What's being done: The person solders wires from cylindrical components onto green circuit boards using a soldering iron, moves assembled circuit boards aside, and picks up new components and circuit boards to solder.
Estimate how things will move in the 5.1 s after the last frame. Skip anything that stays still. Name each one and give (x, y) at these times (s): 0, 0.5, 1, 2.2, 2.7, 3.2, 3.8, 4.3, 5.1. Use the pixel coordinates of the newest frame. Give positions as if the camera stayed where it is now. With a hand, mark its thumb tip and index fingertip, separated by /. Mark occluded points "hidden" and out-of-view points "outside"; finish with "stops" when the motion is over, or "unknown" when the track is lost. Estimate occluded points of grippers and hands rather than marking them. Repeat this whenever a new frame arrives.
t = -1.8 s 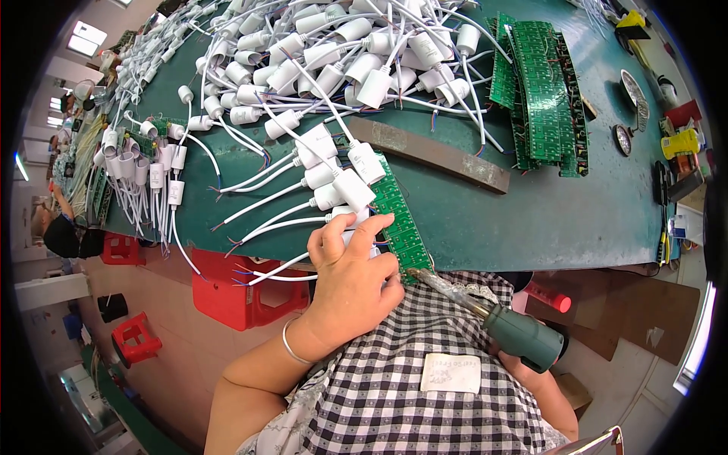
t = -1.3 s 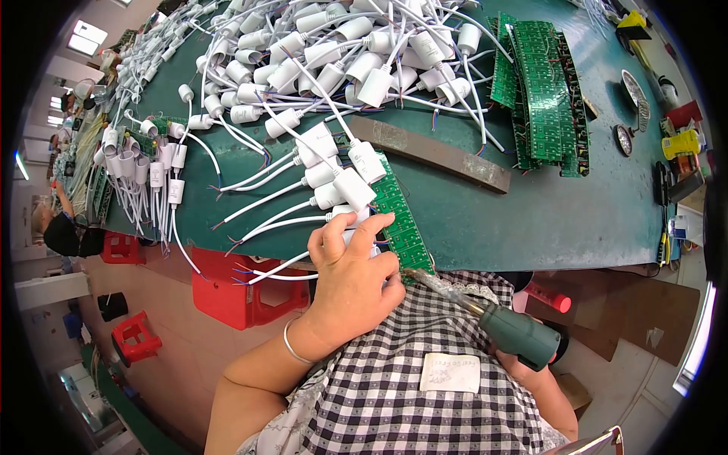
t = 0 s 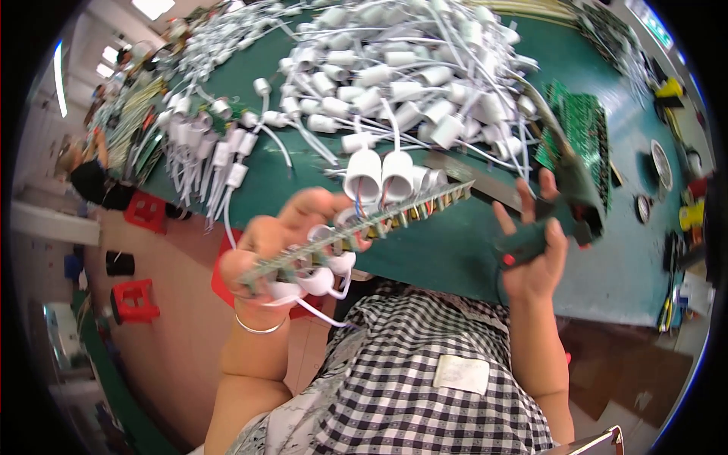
green soldering gun: (572, 196) (605, 240) (601, 251) (578, 249) (579, 250) (583, 252) (642, 284) (640, 313) (629, 294)
green circuit board with a full row of white sockets: (353, 231) hidden (187, 107) (187, 96) stops
green circuit board strip: (582, 131) (582, 131) (582, 131) (582, 131) (582, 131) (582, 131) (582, 131) (574, 162) (438, 255)
flat brown metal bar: (478, 182) (478, 182) (478, 182) (478, 182) (478, 182) (478, 182) (478, 182) (478, 182) (492, 189)
right hand: (554, 222)/(559, 180) (592, 270)/(591, 223) (579, 282)/(582, 238) (551, 286)/(557, 242) (552, 287)/(557, 244) (559, 284)/(561, 243) (619, 305)/(624, 265) (620, 326)/(628, 299) (613, 309)/(615, 281)

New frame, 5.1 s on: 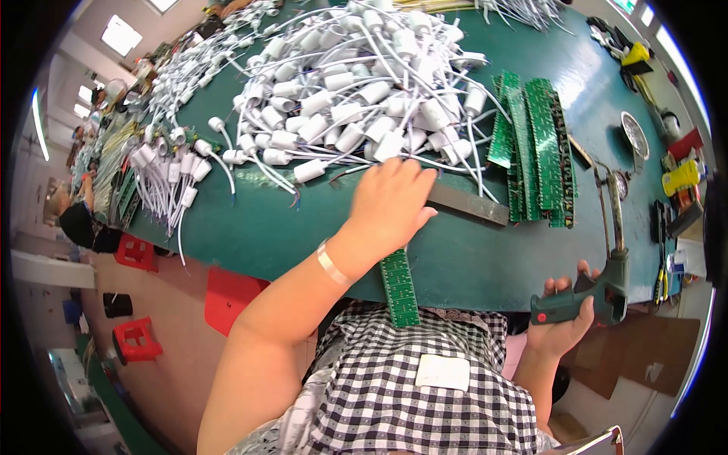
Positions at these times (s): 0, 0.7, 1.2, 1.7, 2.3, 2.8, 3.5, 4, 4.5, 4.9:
green soldering gun: (611, 281) (611, 271) (617, 260) (618, 266) (617, 274) (613, 274) (581, 280) (466, 298) (496, 302) (508, 386)
flat brown metal bar: (446, 197) (472, 211) (435, 249) (425, 244) stops
white cylindrical socket with wire: (234, 157) (234, 157) (234, 157) (230, 152) (188, 129) (312, 212) (302, 224) (411, 326) (387, 343) (373, 331)
white cylindrical socket with wire: (247, 143) (247, 143) (247, 143) (247, 143) (189, 123) (323, 187) (315, 194) stops
white cylindrical socket with wire: hidden hidden hidden hidden (206, 131) (380, 152) (384, 175) stops
left hand: (431, 209)/(430, 178) (454, 205)/(460, 188) (423, 262)/(427, 236) (278, 172)/(234, 144) (198, 145)/(202, 139) (293, 220)/(304, 192) (308, 227)/(306, 207) (418, 335)/(422, 314) (393, 350)/(394, 342) (386, 332)/(384, 324)
right hand: (593, 300)/(594, 268) (594, 288)/(596, 258) (598, 277)/(600, 250) (597, 286)/(600, 255) (599, 292)/(600, 264) (591, 294)/(595, 261) (554, 308)/(560, 265) (416, 324)/(427, 311) (446, 341)/(457, 301) (490, 399)/(497, 375)

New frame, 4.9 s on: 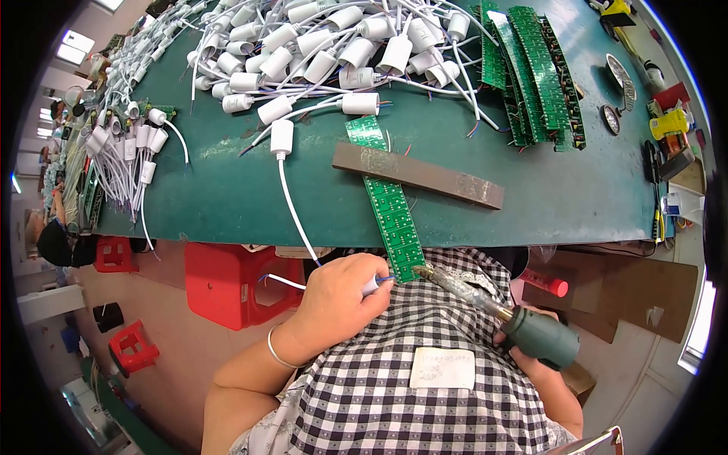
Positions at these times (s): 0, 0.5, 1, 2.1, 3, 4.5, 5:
green soldering gun: (530, 331) (525, 327) (518, 320) (532, 315) (519, 318) (539, 294) (534, 290)
white cylindrical socket with wire: (281, 136) (281, 136) (281, 136) (281, 136) (281, 136) (284, 133) (312, 200)
left hand: (385, 284)/(382, 276) (387, 283)/(383, 276) (384, 278)/(380, 271) (387, 279)/(381, 272) (385, 277)/(381, 273) (308, 154)/(287, 147) (327, 198)/(318, 183)
right hand: (513, 349)/(516, 320) (498, 347)/(499, 330) (493, 343)/(501, 313) (510, 340)/(504, 308) (495, 338)/(491, 324) (516, 320)/(514, 283) (512, 319)/(508, 282)

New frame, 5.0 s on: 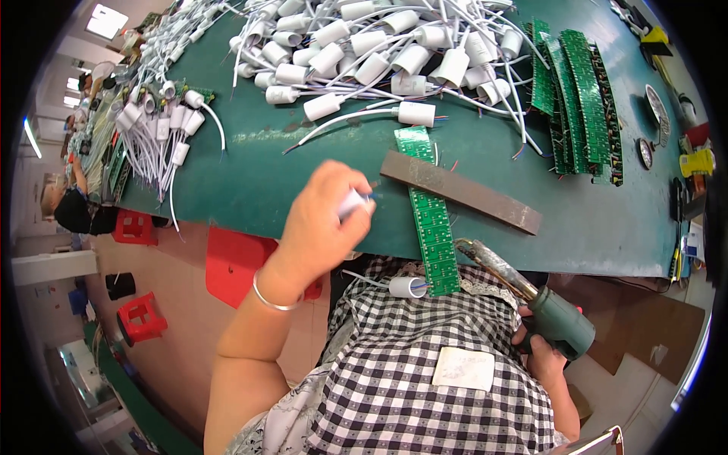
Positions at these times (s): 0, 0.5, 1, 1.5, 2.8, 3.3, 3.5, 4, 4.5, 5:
green soldering gun: (553, 316) (543, 330) (536, 341) (528, 342) (526, 340) (556, 284) (550, 284) (553, 322) (533, 338) (526, 337)
white cylindrical socket with wire: (353, 205) (393, 259) (399, 279) (402, 276) (401, 269) (429, 261) (430, 257) (415, 272) (407, 274) (407, 274)
left hand: (369, 206)/(361, 190) (402, 261)/(400, 251) (410, 277)/(407, 272) (413, 276)/(407, 272) (409, 268)/(404, 264) (424, 262)/(416, 257) (425, 259)/(418, 253) (421, 271)/(414, 265) (418, 272)/(412, 270) (416, 271)/(410, 269)
right hand: (529, 342)/(530, 305) (518, 344)/(520, 324) (507, 356)/(511, 342) (502, 360)/(504, 344) (502, 356)/(506, 339) (483, 284)/(487, 263) (481, 288)/(486, 264) (527, 342)/(527, 313) (507, 354)/(508, 340) (508, 349)/(510, 336)

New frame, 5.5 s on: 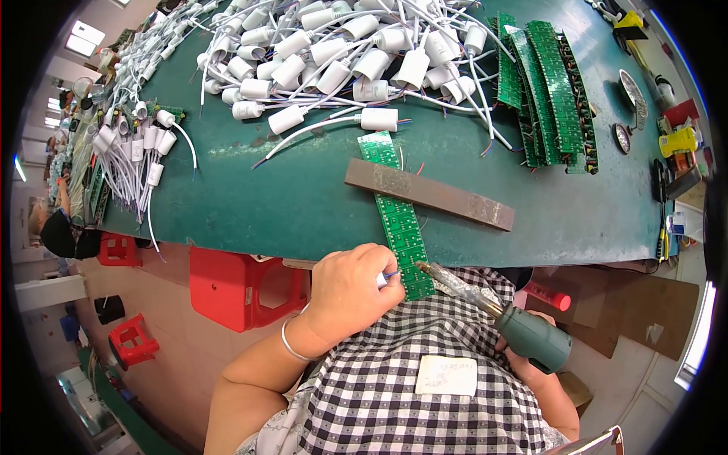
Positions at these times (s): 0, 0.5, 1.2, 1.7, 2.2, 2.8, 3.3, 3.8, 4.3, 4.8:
green soldering gun: (524, 333) (519, 333) (519, 331) (517, 331) (511, 328) (523, 327) (539, 311) (544, 309) (548, 305) (521, 320)
white cylindrical socket with wire: (379, 118) (379, 118) (379, 118) (379, 118) (379, 118) (379, 118) (379, 118) (379, 118) (332, 166) (370, 265)
left hand: (392, 277)/(384, 274) (391, 277)/(383, 274) (391, 277)/(384, 272) (390, 277)/(386, 271) (389, 277)/(384, 274) (391, 275)/(385, 273) (394, 274)/(387, 270) (360, 132)/(357, 120) (350, 169)/(347, 159) (374, 266)/(376, 263)
right hand: (495, 351)/(498, 333) (493, 348)/(494, 332) (494, 348)/(496, 330) (492, 348)/(492, 332) (494, 344)/(493, 329) (495, 347)/(496, 332) (511, 333)/(511, 307) (514, 330)/(520, 299) (523, 327)/(526, 293) (494, 340)/(495, 325)

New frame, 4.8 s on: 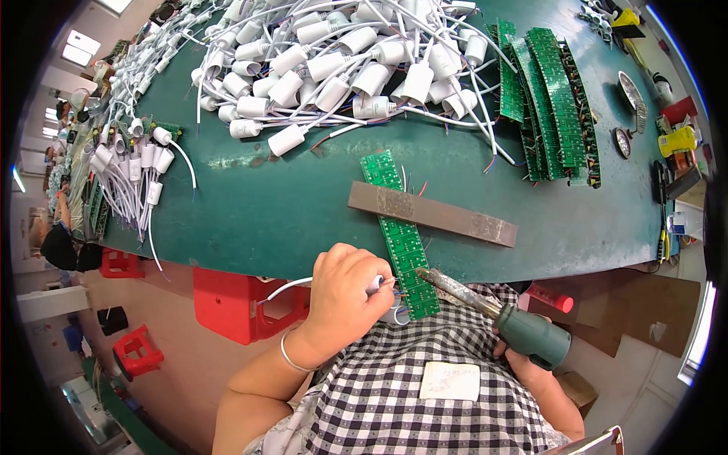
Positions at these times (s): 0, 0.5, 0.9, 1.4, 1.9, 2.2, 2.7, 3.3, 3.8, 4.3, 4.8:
green soldering gun: (524, 331) (515, 334) (513, 337) (526, 336) (524, 336) (522, 334) (523, 332) (512, 331) (511, 333) (537, 262) (536, 219)
white cylindrical socket with wire: (397, 314) (397, 314) (397, 314) (397, 314) (397, 314) (397, 314) (397, 314) (397, 314) (397, 314) (397, 314) (412, 325)
white cylindrical socket with wire: (375, 284) (379, 287) (378, 288) (380, 286) (373, 287) (375, 289) (369, 286) (380, 286) (381, 284) (382, 285) (399, 300)
left hand: (379, 285)/(381, 283) (389, 287)/(386, 287) (389, 286)/(385, 288) (390, 284)/(386, 286) (386, 290)/(386, 280) (386, 285)/(390, 277) (381, 291)/(386, 280) (383, 285)/(386, 281) (388, 282)/(385, 279) (390, 283)/(386, 280) (401, 298)/(396, 294)
right hand: (498, 351)/(499, 336) (499, 347)/(497, 336) (492, 358)/(491, 341) (499, 353)/(501, 337) (496, 352)/(499, 336) (495, 351)/(498, 336) (495, 348)/(496, 336) (492, 350)/(491, 334) (494, 348)/(496, 334) (520, 296)/(503, 249) (528, 256)/(509, 215)

